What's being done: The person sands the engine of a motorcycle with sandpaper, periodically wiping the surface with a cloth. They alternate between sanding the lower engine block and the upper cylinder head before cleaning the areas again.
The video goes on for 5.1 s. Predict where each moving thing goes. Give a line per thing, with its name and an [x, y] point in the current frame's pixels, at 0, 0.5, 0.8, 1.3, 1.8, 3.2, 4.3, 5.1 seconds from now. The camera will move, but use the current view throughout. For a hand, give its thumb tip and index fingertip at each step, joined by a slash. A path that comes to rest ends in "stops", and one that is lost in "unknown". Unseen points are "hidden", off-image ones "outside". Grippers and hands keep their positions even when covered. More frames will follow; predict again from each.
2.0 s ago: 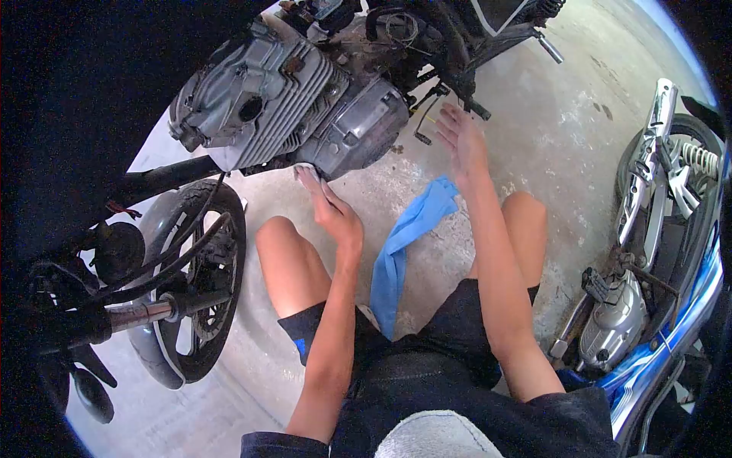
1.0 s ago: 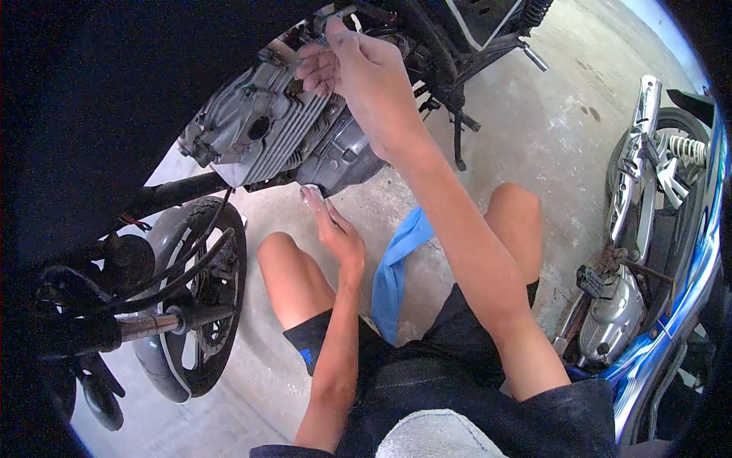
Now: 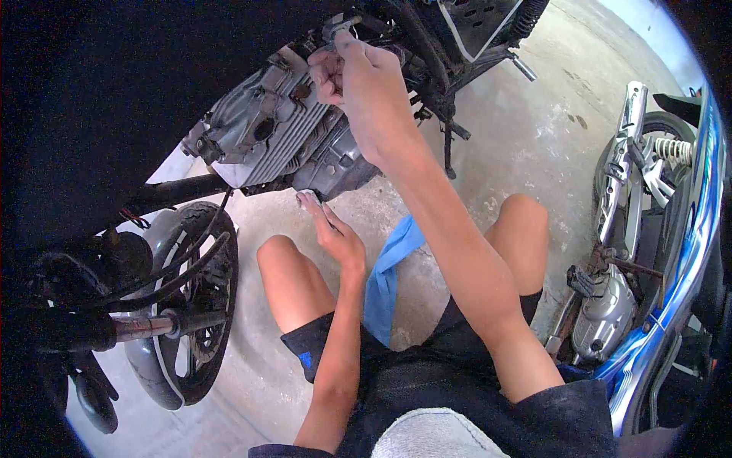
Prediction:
worn gray-purple sandpaper: [307, 197] [307, 198] [309, 204] [332, 204] [327, 207] [347, 233] [321, 217] [315, 215]
left hand: [327, 208]/[306, 193] [326, 210]/[307, 194] [330, 210]/[311, 196] [308, 204]/[322, 193] [302, 200]/[313, 187] [291, 233]/[287, 224] [301, 211]/[309, 200] [314, 210]/[307, 208]
right hand: [339, 36]/[312, 67] [350, 52]/[325, 85] [379, 140]/[367, 162] [401, 158]/[388, 170] [387, 176]/[378, 188] [354, 214]/[345, 216] [338, 199]/[334, 204] [324, 206]/[321, 208]

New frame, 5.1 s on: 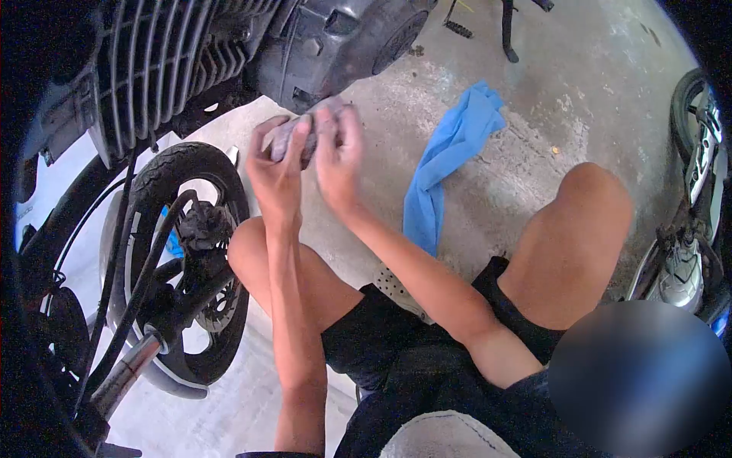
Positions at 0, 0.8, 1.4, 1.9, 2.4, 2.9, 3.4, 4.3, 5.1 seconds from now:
worn gray-purple sandpaper: [309, 131] [314, 126] [316, 127] [311, 129] [347, 116] [316, 97] [321, 90] [327, 96] [330, 92]
left hand: [304, 123]/[295, 121] [301, 124]/[300, 123] [301, 119]/[304, 124] [296, 125]/[301, 130] [344, 134]/[335, 119] [267, 124]/[286, 122] [248, 126]/[277, 118] [231, 145]/[269, 126] [223, 158]/[267, 131]
right hand: [321, 113]/[317, 116] [330, 107]/[321, 113] [331, 105]/[322, 109] [320, 112]/[313, 116] [359, 99]/[360, 98] [317, 90]/[326, 82] [326, 89]/[335, 75] [308, 95]/[322, 82] [302, 109]/[315, 93]

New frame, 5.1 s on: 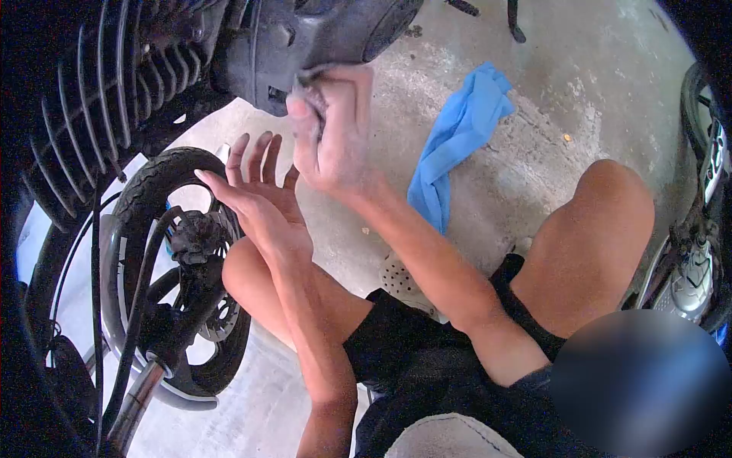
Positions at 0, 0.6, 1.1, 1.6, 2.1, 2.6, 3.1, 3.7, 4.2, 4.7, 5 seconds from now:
worn gray-purple sandpaper: [311, 89] [305, 80] [298, 104] [272, 101] [316, 87] [374, 3] outside outside hidden hidden hidden
left hand: [198, 177]/[247, 137] [199, 173]/[252, 131] [202, 179]/[255, 136] [198, 186]/[248, 139] [199, 187]/[248, 142] [209, 164]/[261, 128] [204, 163]/[246, 129] [317, 145]/[322, 128] unknown
right hand: [279, 113]/[292, 92] [274, 107]/[290, 81] [282, 112]/[295, 96] [266, 122]/[274, 106] [285, 92]/[306, 72] [308, 59]/outside [295, 31]/outside outside unknown

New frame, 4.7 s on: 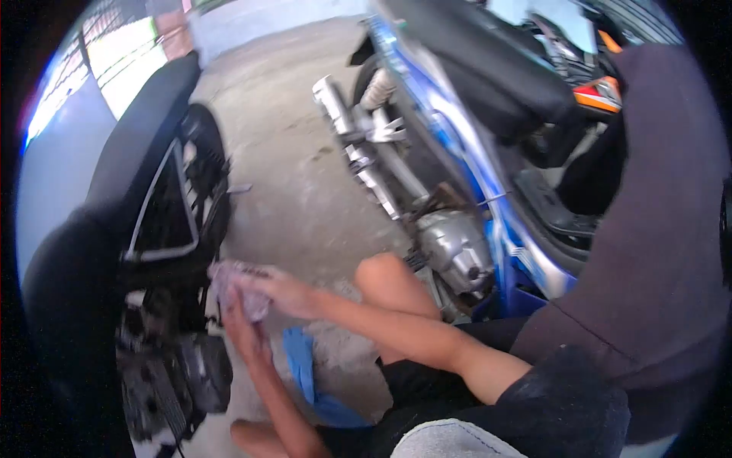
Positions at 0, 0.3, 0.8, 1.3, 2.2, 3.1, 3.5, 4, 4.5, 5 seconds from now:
worn gray-purple sandpaper: [240, 290] [259, 306] [180, 348] [188, 351] [196, 359] [224, 360] [236, 388] [213, 355] [209, 324] [196, 346]
left hand: [230, 292]/[232, 281] [241, 334]/[257, 329] [282, 368]/[278, 363] [295, 370]/[289, 360] [310, 369]/[302, 356] [313, 371]/[304, 358] [313, 376]/[302, 363] [310, 383]/[299, 371] [312, 376]/[306, 366] [308, 364]/[302, 350]
right hand: [245, 268]/[228, 276] [261, 277]/[250, 293] [199, 370]/[178, 352] [212, 380]/[193, 367] [215, 384]/[194, 365] [220, 355]/[228, 355] [225, 355]/[210, 360] [208, 366]/[212, 345] [204, 331]/[206, 316] [213, 374]/[195, 351]

